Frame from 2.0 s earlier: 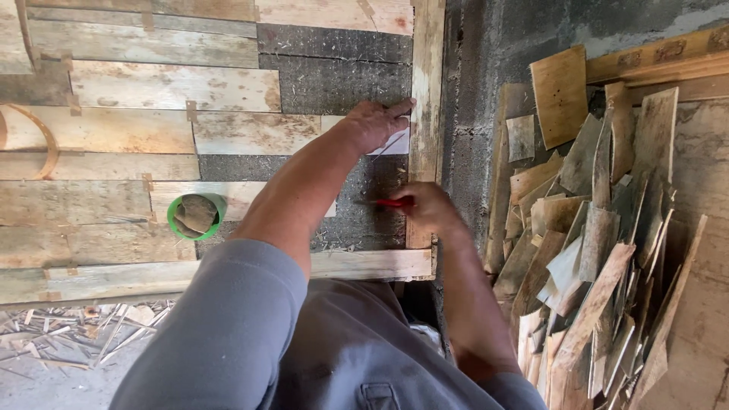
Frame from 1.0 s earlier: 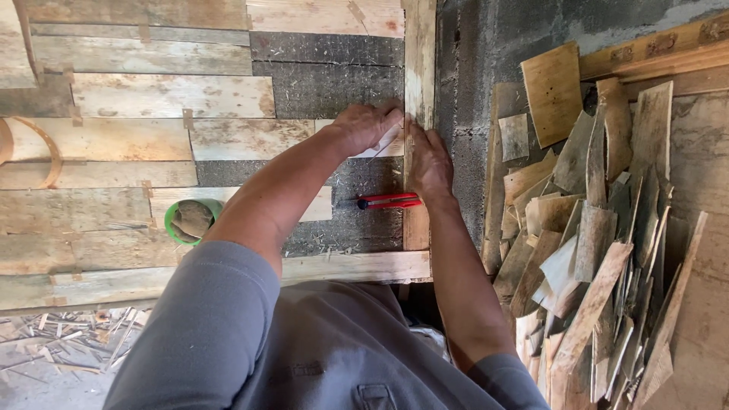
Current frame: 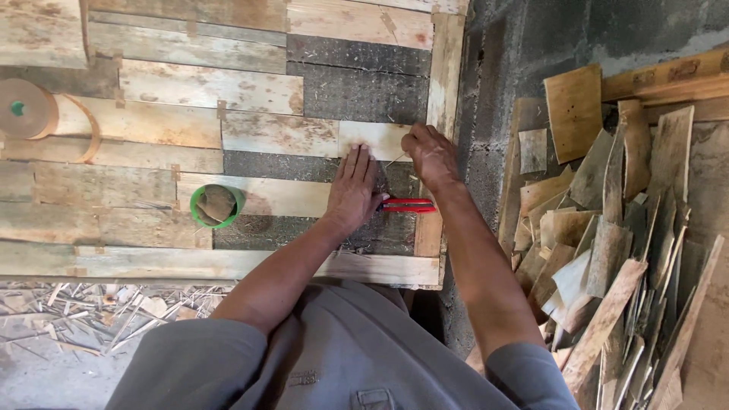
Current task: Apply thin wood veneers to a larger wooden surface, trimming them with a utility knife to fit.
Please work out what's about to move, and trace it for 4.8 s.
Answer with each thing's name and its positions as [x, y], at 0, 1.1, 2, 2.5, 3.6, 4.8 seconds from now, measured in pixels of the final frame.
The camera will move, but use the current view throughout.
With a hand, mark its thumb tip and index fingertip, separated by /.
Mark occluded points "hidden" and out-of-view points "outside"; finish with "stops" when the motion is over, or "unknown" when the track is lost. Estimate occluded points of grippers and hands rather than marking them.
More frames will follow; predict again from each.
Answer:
red utility knife: [402, 205] [387, 209] [340, 249] [338, 237] [333, 228] [356, 229]
left hand: [386, 197]/[371, 156] [338, 241]/[342, 229] [244, 274]/[234, 277] [215, 279]/[208, 275] [162, 267]/[161, 266] [13, 182]/outside
right hand: [411, 151]/[408, 148] [409, 217]/[401, 197] [354, 259]/[349, 245] [349, 253]/[344, 238] [345, 245]/[340, 233] [301, 262]/[303, 247]

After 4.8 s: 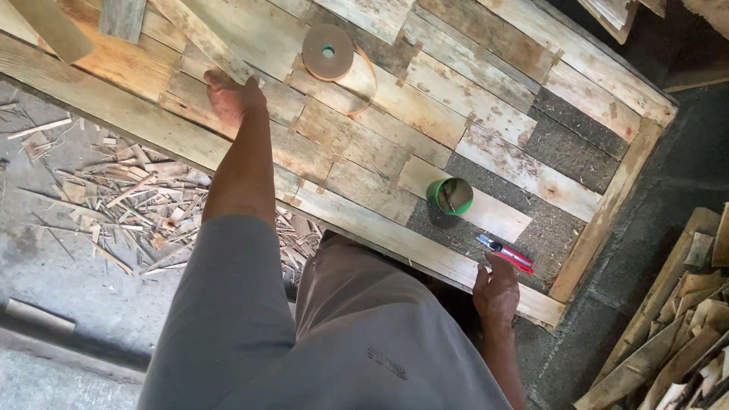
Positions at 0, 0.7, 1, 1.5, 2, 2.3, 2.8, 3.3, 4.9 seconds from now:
long narrow pale veneer strip: [203, 34] [240, 37] [421, 119] [540, 179] [530, 209] [524, 208] [516, 162] [340, 144] [265, 109]
left hand: [257, 78]/[209, 73] [287, 82]/[283, 88] [456, 175]/[451, 178] [534, 239]/[525, 233] [466, 223]/[452, 181] [465, 223]/[452, 179] [477, 220]/[474, 208] [371, 183]/[370, 188] [318, 179]/[313, 185]
right hand: [482, 267]/[488, 255] [490, 254]/[493, 245] [504, 234]/[505, 217] [587, 258]/[585, 256] [581, 239]/[577, 235] [575, 235]/[571, 231] [538, 243]/[543, 243] [443, 249]/[441, 237] outside

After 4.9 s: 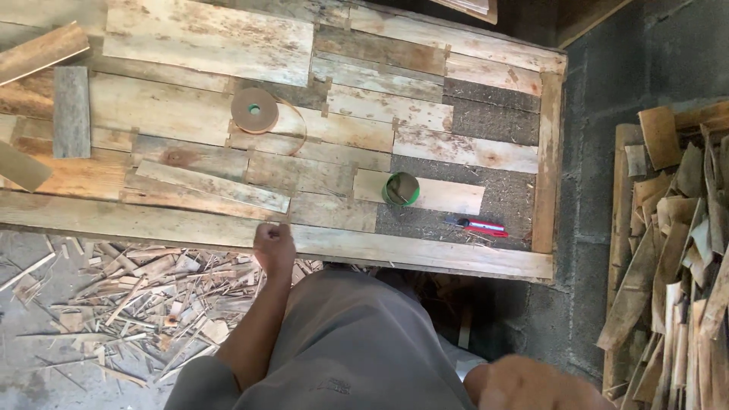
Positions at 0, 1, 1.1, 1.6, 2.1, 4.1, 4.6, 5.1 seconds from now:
left hand: [280, 223]/[279, 230] [309, 230]/[298, 242] [309, 228]/[297, 241] [308, 224]/[298, 235] [309, 222]/[298, 236] [302, 217]/[289, 231] stops
right hand: outside [517, 249]/[532, 242] [550, 262]/[570, 257] [575, 298]/[617, 298] [581, 299]/[621, 296] unknown

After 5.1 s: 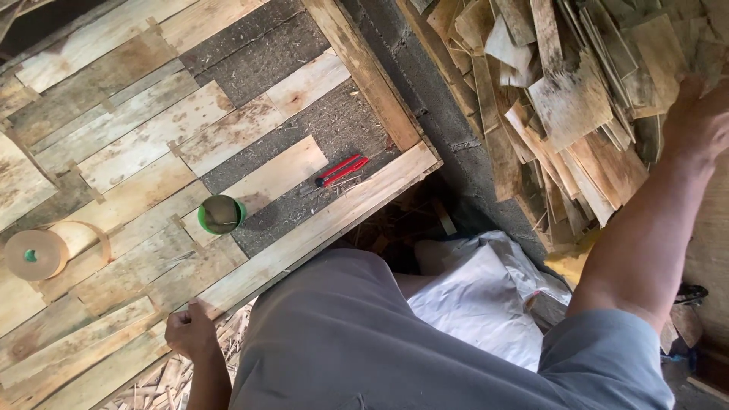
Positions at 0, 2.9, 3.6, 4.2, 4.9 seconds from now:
left hand: [193, 298]/[195, 317] [193, 310]/[199, 325] stops

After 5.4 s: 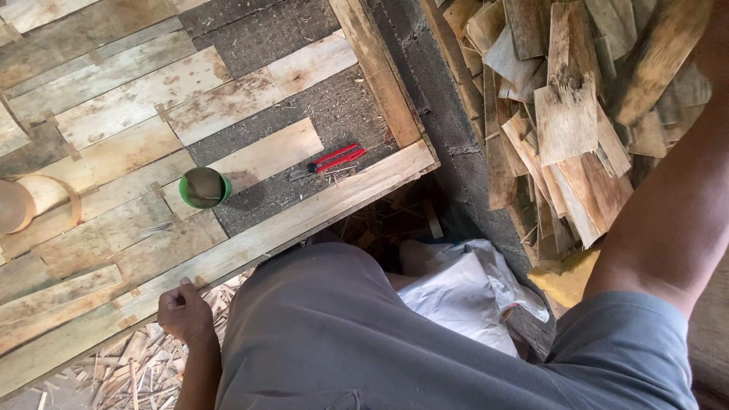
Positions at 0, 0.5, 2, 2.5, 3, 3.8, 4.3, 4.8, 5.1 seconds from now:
wide olive-tan veneer piece: hidden hidden hidden hidden [561, 129] [545, 108] [540, 107] hidden hidden
left hand: [185, 279]/[188, 295] [185, 280]/[190, 296] [189, 259]/[186, 271] [189, 258]/[186, 270] [190, 257]/[188, 269] [189, 258]/[187, 269] [191, 258]/[189, 269] stops

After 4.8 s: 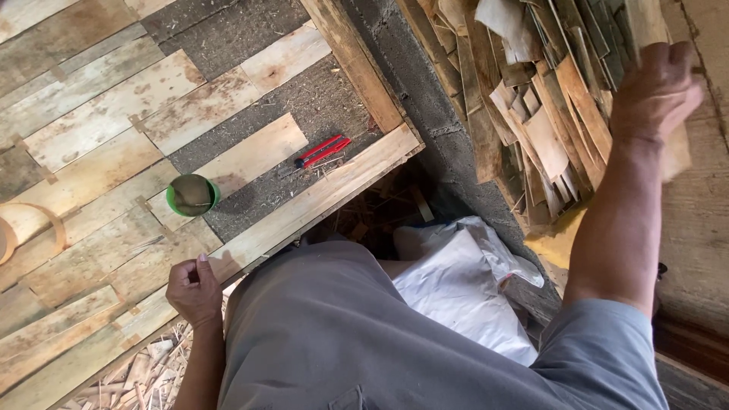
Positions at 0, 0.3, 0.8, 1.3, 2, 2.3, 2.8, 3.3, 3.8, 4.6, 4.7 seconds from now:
mottled orange-brown veneer piece: hidden hidden hidden [566, 95] [623, 95] [594, 105] [627, 72] [663, 36] [660, 69] hidden hidden
left hand: [202, 255]/[201, 267] [203, 256]/[203, 267] [205, 257]/[204, 268] [205, 256]/[204, 268] [206, 257]/[206, 269] [207, 258]/[207, 270] [213, 258]/[211, 269] [216, 265]/[215, 276] [218, 266]/[217, 277] [168, 272]/[162, 272] [154, 263]/[143, 260]
right hand: [637, 56]/[652, 62] [577, 108]/[583, 113] [609, 97]/[601, 99] [561, 115]/[588, 85] [635, 91]/[626, 83] [618, 85]/[608, 77] [649, 73]/[637, 69] [648, 50]/[664, 43] [623, 77]/[662, 59] [387, 94]/[380, 80] [343, 119]/[331, 104]

